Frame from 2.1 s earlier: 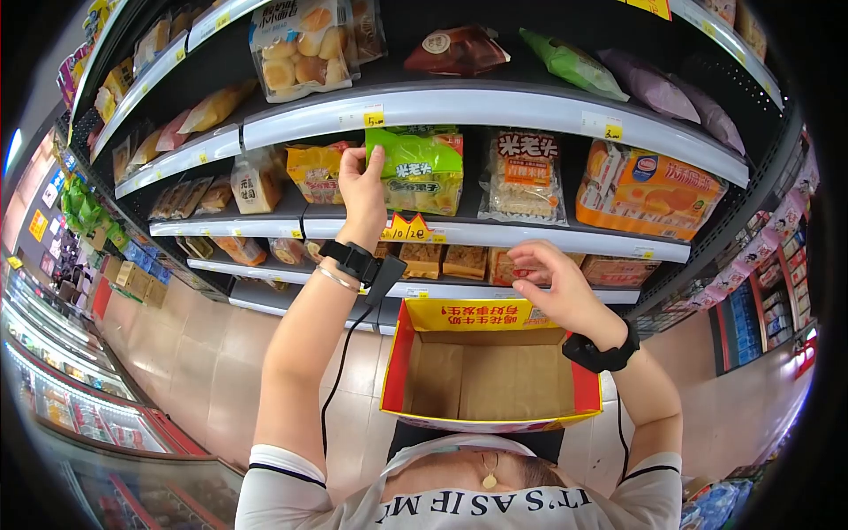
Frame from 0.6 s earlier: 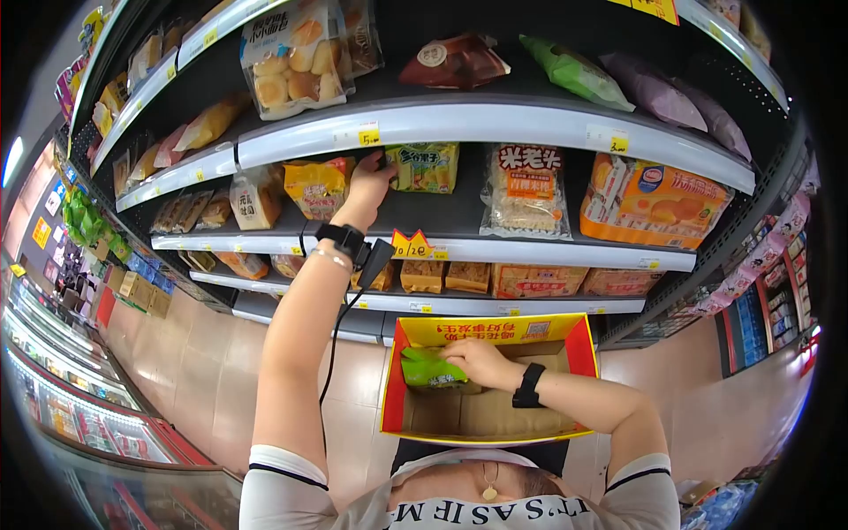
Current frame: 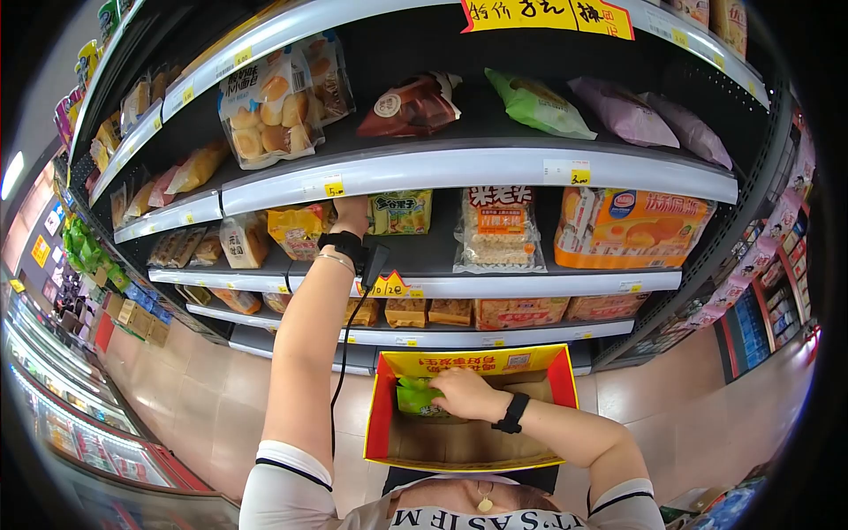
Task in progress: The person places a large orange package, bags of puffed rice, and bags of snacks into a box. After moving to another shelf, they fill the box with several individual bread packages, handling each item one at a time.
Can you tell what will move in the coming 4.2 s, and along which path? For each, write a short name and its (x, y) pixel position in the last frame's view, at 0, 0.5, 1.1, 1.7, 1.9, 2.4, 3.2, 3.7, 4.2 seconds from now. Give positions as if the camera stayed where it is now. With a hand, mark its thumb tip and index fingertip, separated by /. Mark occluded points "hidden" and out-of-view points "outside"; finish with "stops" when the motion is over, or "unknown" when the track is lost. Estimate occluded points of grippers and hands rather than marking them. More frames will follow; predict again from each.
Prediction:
green snack bag: (399, 212) (393, 239) (400, 393) (415, 439) (414, 443) (435, 441) (421, 434) stops
yellow snack bag: (299, 228) (299, 228) (299, 228) (299, 228) (299, 228) (306, 234) (322, 292) (427, 396) (515, 398)
left hand: (354, 175)/(356, 169) (343, 220)/(339, 225) (367, 363)/(358, 366) (309, 304)/(301, 281) (279, 243)/(264, 231) (282, 216)/(267, 213) (291, 248)/(277, 227) (394, 375)/(392, 330) (368, 420)/(372, 403)
right hand: (435, 402)/(434, 388) (442, 346)/(447, 345) (426, 398)/(424, 364) (425, 431)/(436, 431) (425, 437)/(438, 435) (434, 434)/(442, 426) (419, 369)/(425, 328) (454, 394)/(468, 392) (532, 399)/(545, 402)

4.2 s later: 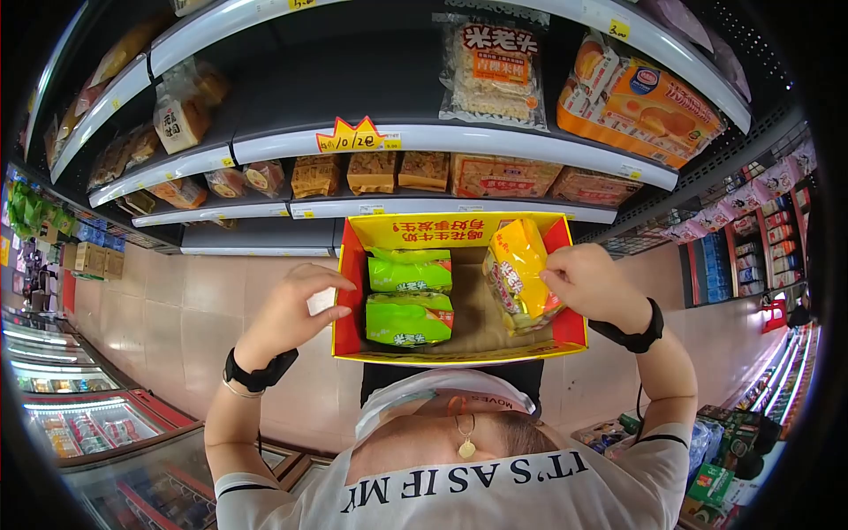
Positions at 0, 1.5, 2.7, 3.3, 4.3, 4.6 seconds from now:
green snack bag: (409, 272) (401, 276) (405, 267) (376, 161) (397, 47) (396, 48)
green snack bag: (409, 321) (409, 321) (409, 321) (409, 321) (422, 305) (423, 301)
yellow snack bag: (521, 274) (511, 314) stops
left hand: (344, 310)/(347, 287) (346, 301)/(348, 294) (342, 278)/(371, 216) (333, 186)/(333, 156) (353, 38)/(348, 28) (351, 43)/(349, 37)
right hand: (547, 277)/(559, 282) (423, 270)/(432, 258) (442, 258)/(461, 249) (476, 80)/(466, 94) (431, 303)/(436, 294) (439, 287)/(437, 288)

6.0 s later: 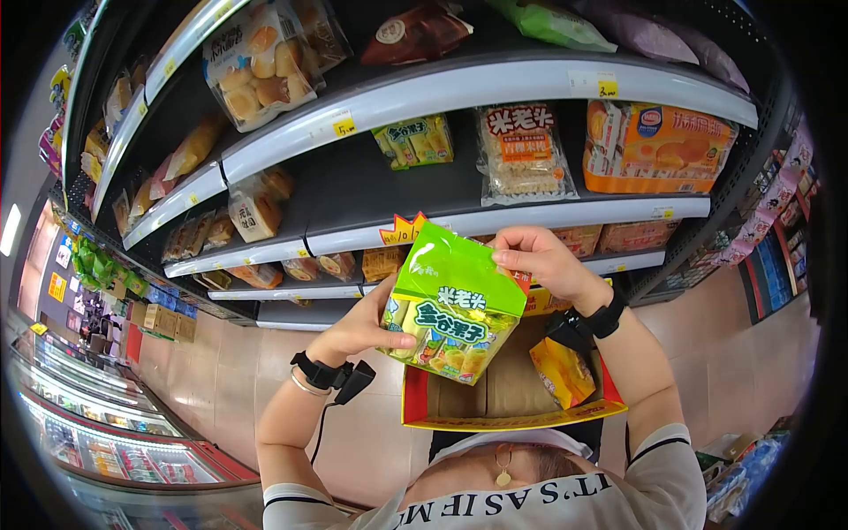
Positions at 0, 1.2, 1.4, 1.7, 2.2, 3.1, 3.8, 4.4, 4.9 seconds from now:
green snack bag: (453, 303) (417, 163) (413, 165) stops
yellow snack bag: (563, 371) (563, 371) (563, 371) (563, 371) (563, 371) (561, 368) (456, 341) (295, 203) (330, 182)
left hand: (415, 344)/(419, 277) (401, 183)/(392, 155) (398, 192)/(391, 165) (395, 191)/(388, 165) (383, 196)/(367, 165) (432, 336)/(438, 314) (438, 369)/(432, 286) (294, 224)/(279, 211) (318, 188)/(311, 176)
right hand: (495, 257)/(492, 268) (502, 240)/(499, 237) (501, 241)/(500, 239) (497, 248)/(495, 244) (481, 265)/(483, 265) (551, 347)/(554, 346) (459, 313)/(407, 279) (451, 316)/(442, 263) (450, 331)/(439, 285)

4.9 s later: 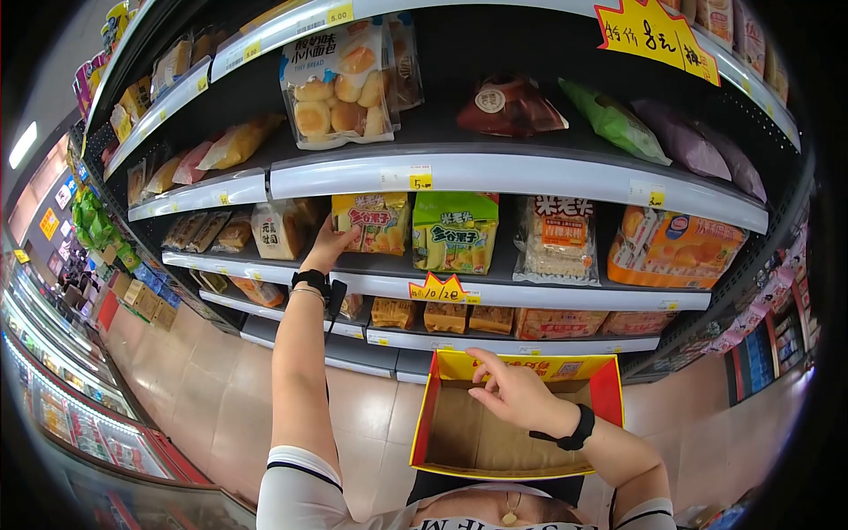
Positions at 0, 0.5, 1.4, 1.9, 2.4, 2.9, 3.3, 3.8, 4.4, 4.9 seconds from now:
yellow and red cardboard box: (518, 416) (518, 416) (518, 416) (503, 422) (462, 425) (488, 449) (500, 441) (494, 421) (499, 424) (464, 443)
left hand: (356, 226)/(348, 210) (348, 244)/(345, 233) (345, 289)/(328, 274) (413, 450)/(416, 417) (371, 492)/(374, 461) (388, 502)/(385, 465) (402, 479)/(401, 446) (410, 450)/(405, 419) (403, 464)/(394, 428) (380, 497)/(383, 475)
right hand: (475, 395)/(473, 351) (470, 400)/(469, 360) (491, 384)/(492, 331) (570, 401)/(575, 341) (590, 442)/(580, 418) (585, 469)/(583, 434) (585, 470)/(585, 437) (568, 443)/(566, 417) (598, 441)/(588, 407) (579, 422)/(561, 424)

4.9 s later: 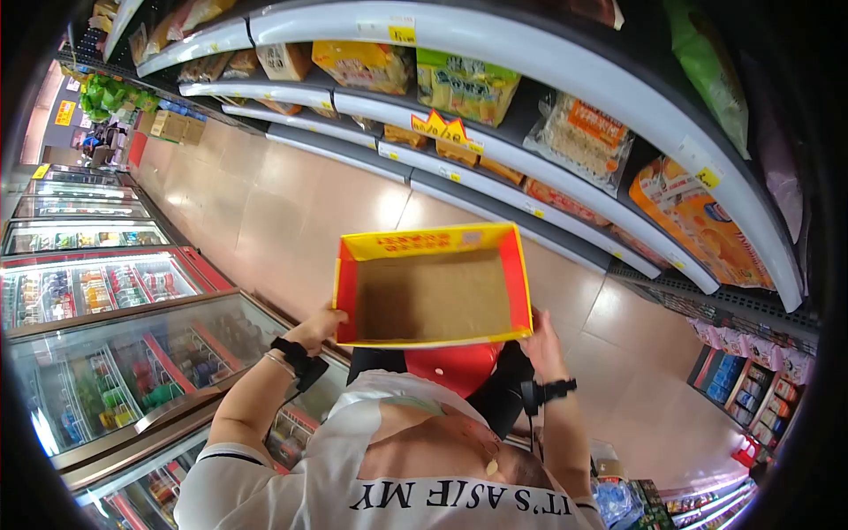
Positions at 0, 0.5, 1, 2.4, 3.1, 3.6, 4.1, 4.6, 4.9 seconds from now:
yellow and red cardboard box: (433, 286) (309, 278) (274, 324) (248, 327) (213, 311) (176, 256) (153, 217) (167, 185) (189, 157)
red plastic stool: (453, 364) (435, 336) (423, 345) (258, 235) (228, 231) stops
left hand: (347, 321)/(357, 299) (292, 351)/(304, 349) (285, 383)/(296, 375) (263, 378)/(269, 373) (238, 356)/(246, 350) (197, 314)/(199, 307) (163, 261)/(166, 246) (166, 229)/(171, 215) (173, 202)/(183, 189)
right hand: (539, 316)/(526, 304) (461, 356)/(487, 321) (457, 354)/(463, 319) (289, 230)/(304, 224) (322, 258)/(329, 255) (280, 207)/(288, 207) (206, 200)/(220, 201) (223, 175)/(234, 179) (248, 170)/(262, 161)

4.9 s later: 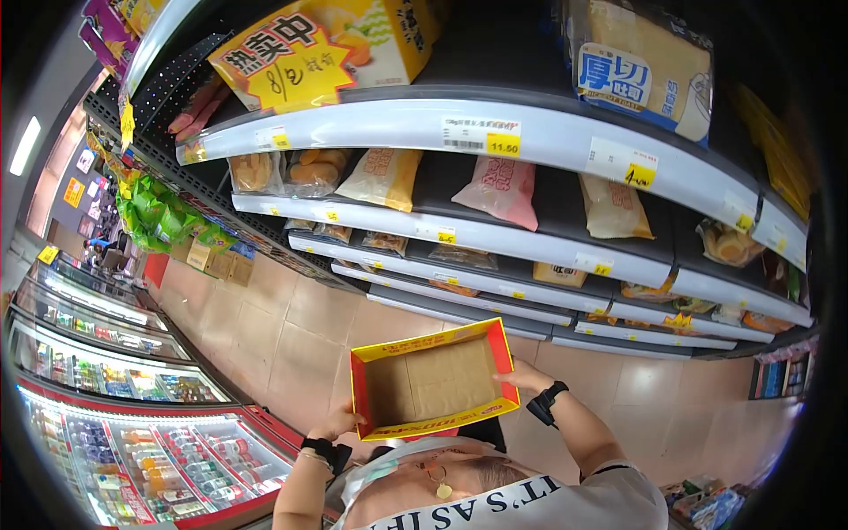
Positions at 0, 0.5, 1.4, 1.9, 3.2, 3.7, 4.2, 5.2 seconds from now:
yellow and red cardboard box: (433, 379) (453, 360) (430, 348) (410, 355) (421, 350) (422, 356) (426, 361) (415, 344)
left hand: (365, 421)/(367, 400) (384, 383)/(390, 375) (371, 352)/(380, 342) (345, 354)/(358, 345) (363, 339)/(345, 337) (361, 352)/(338, 351) (367, 354)/(343, 352) (358, 324)/(346, 325)
right hand: (492, 379)/(493, 363) (518, 369)/(513, 357) (485, 379)/(488, 359) (467, 389)/(480, 364) (478, 372)/(490, 355) (482, 373)/(493, 354) (489, 380)/(496, 362) (473, 373)/(480, 355)

